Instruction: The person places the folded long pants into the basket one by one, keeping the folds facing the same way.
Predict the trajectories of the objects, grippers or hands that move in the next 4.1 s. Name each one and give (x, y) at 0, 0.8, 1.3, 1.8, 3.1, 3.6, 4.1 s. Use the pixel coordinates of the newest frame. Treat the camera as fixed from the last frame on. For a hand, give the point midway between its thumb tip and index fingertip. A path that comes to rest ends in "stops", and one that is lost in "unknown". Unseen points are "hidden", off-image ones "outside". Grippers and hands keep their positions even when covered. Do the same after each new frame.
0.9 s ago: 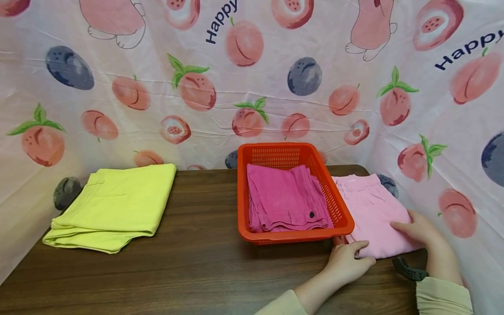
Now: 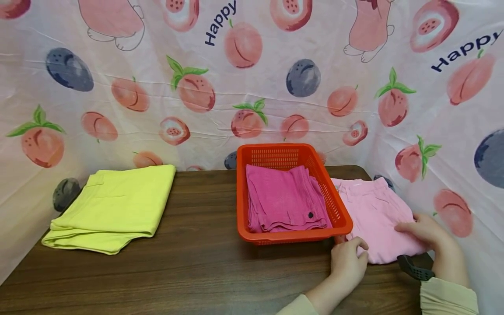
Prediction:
folded light pink pants: (376, 219) (382, 215) (389, 210) (395, 208) (405, 197) (401, 190) (391, 185)
left hand: (357, 249) (359, 249) (366, 249) (371, 248) (378, 240) (368, 231) (357, 222)
right hand: (390, 221) (400, 207) (409, 203) (419, 201) (443, 199) (435, 194) (425, 190)

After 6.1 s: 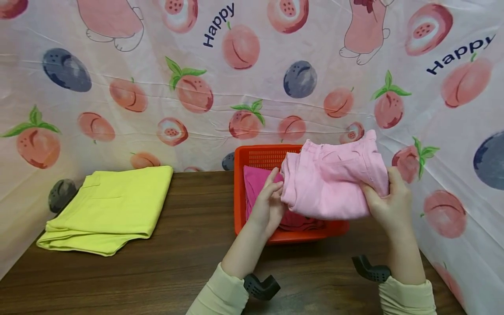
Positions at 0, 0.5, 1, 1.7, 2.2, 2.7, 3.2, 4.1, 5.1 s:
folded light pink pants: (334, 180) (323, 187) (317, 187) (310, 187) (305, 182) (304, 178) (304, 176) (299, 175) (288, 156)
left hand: (272, 173) (264, 171) (271, 173) (267, 170) (263, 159) (264, 151) (261, 150) (255, 147) (245, 120)
right hand: (360, 178) (352, 181) (342, 180) (339, 165) (326, 163) (319, 158) (316, 153) (312, 149) (318, 156)

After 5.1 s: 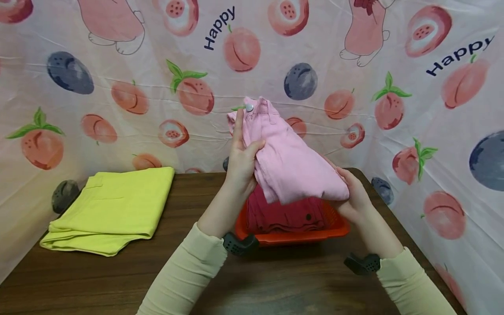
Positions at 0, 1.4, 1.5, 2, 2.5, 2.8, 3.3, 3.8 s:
folded light pink pants: (287, 160) (288, 167) (286, 167) (288, 173) (290, 170) (292, 170) (292, 167) (282, 165)
left hand: (244, 124) (216, 140) (215, 139) (235, 151) unknown
right hand: (318, 161) (313, 160) (316, 159) (319, 156) (316, 153) (313, 151) (316, 148) (310, 160)

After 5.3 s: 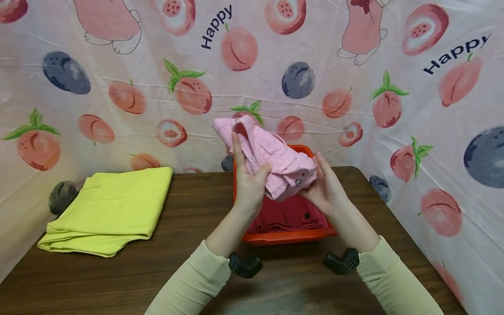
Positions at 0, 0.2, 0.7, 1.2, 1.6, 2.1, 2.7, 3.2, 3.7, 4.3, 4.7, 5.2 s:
folded light pink pants: (271, 159) (272, 162) (276, 166) (276, 165) (282, 170) (283, 175) (284, 171) (285, 173) (281, 178) (286, 182) (286, 184) (284, 188)
left hand: (243, 147) (245, 152) (223, 151) (207, 144) (223, 152) (239, 163) (234, 153) (247, 162) (246, 155) (250, 164) (250, 170) (250, 174)
right hand: (301, 154) (300, 157) (306, 154) (309, 147) (310, 144) (305, 142) (308, 141) (304, 147) (303, 163) (305, 166) (303, 169) (298, 173)

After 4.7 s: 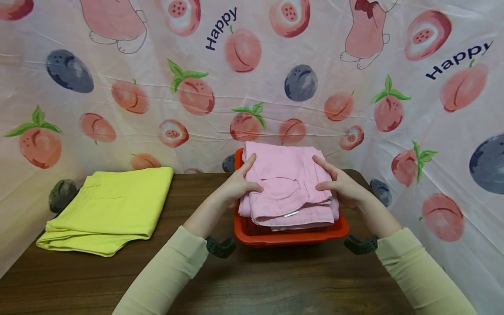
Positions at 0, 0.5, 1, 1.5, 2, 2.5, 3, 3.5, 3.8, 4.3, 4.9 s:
folded light pink pants: (287, 186) (285, 189) (285, 191) (285, 195) (284, 197) stops
left hand: (251, 171) (251, 175) (252, 177) (253, 182) (254, 189) (254, 191) (265, 201) (263, 210) (263, 212) (260, 213) (262, 208)
right hand: (304, 171) (300, 175) (297, 179) (294, 182) (294, 183) (293, 187) (292, 193) (293, 204) (294, 206) unknown

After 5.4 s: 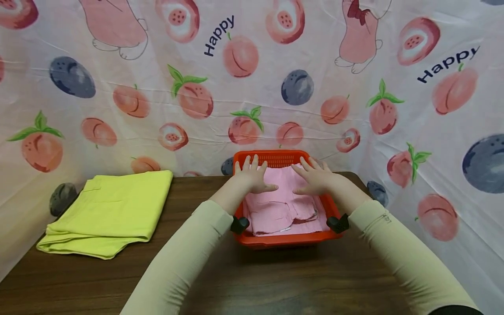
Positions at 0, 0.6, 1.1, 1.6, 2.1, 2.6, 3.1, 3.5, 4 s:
right hand: (283, 179) (271, 183) (276, 186) unknown

